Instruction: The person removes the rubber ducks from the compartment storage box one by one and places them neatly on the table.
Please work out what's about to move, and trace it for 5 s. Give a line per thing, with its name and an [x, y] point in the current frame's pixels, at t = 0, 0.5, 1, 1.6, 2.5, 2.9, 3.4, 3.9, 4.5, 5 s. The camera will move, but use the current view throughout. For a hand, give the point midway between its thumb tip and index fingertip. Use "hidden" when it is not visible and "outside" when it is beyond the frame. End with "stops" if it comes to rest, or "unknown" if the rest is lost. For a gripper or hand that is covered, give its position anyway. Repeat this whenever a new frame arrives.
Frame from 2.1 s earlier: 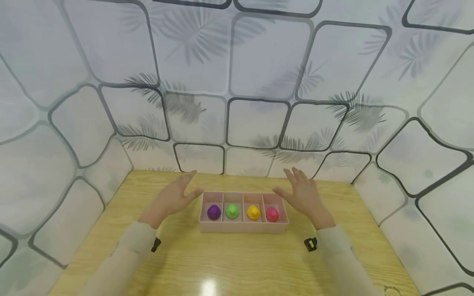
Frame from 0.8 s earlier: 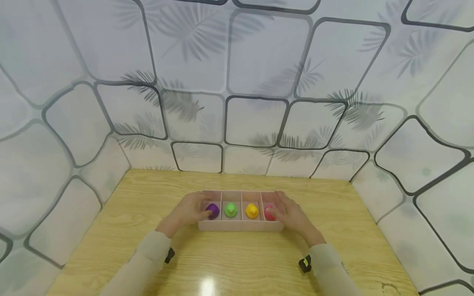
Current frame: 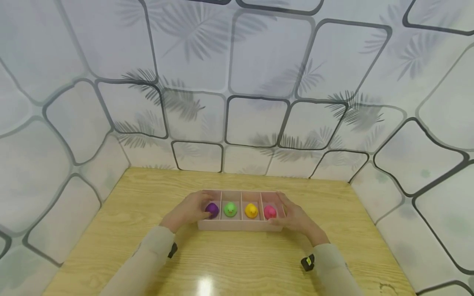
purple rubber duck: [212, 210] [212, 210] [212, 210] [213, 211] [211, 201] [208, 197] [202, 192] [194, 191] [187, 194] [185, 199]
left hand: [213, 207] [213, 210] [212, 213] [212, 213] [211, 202] [209, 198] [203, 193] [196, 191] [190, 194] [187, 199]

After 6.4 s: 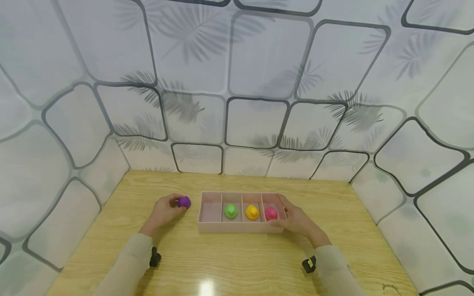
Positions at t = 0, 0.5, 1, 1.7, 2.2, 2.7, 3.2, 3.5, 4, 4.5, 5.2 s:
left hand: [185, 203] [185, 201] [189, 188] [211, 192] [221, 195] [228, 201] [232, 205] [232, 206] [234, 208] [235, 210] [235, 213]

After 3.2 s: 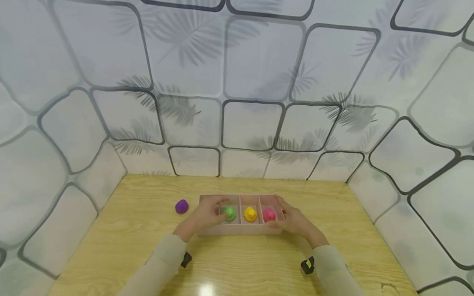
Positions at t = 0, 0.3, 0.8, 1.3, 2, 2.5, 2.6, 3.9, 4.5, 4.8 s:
green rubber duck: [230, 214] [230, 214] [230, 214] [229, 213] [229, 213] [230, 208] [230, 206] [208, 196] [195, 196] [188, 195]
left hand: [230, 207] [230, 208] [231, 210] [232, 212] [233, 215] [233, 208] [233, 207] [210, 196] [199, 196] [191, 195]

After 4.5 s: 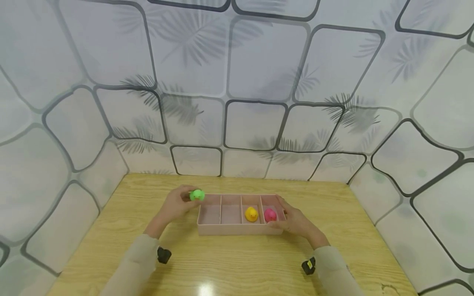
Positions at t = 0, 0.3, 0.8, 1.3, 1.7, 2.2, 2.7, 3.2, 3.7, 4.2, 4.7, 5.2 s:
green rubber duck: [198, 196] [190, 195] [181, 196] [173, 197] [170, 199] [168, 202] stops
left hand: [201, 195] [193, 194] [183, 196] [175, 197] [171, 198] [169, 203] [169, 203] [170, 204] [169, 203] [175, 189] [197, 187] [209, 190]

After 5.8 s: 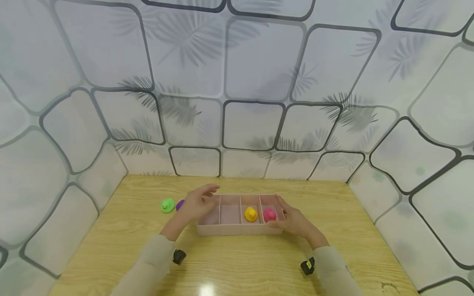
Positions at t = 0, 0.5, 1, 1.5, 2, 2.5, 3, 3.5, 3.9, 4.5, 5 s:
left hand: [219, 193] [226, 197] [235, 201] [245, 204] [252, 209] [254, 210] [255, 211] [254, 214] [253, 217] [254, 214] [255, 209]

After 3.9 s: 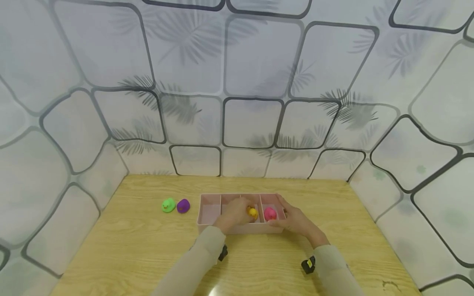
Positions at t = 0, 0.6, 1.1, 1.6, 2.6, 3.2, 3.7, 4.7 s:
yellow rubber duck: [253, 213] [254, 211] [253, 205] [248, 199] [230, 193] [212, 192] [199, 190] [172, 188]
left hand: [254, 215] [255, 212] [256, 207] [252, 201] [232, 194] [214, 192] [201, 189] [173, 187]

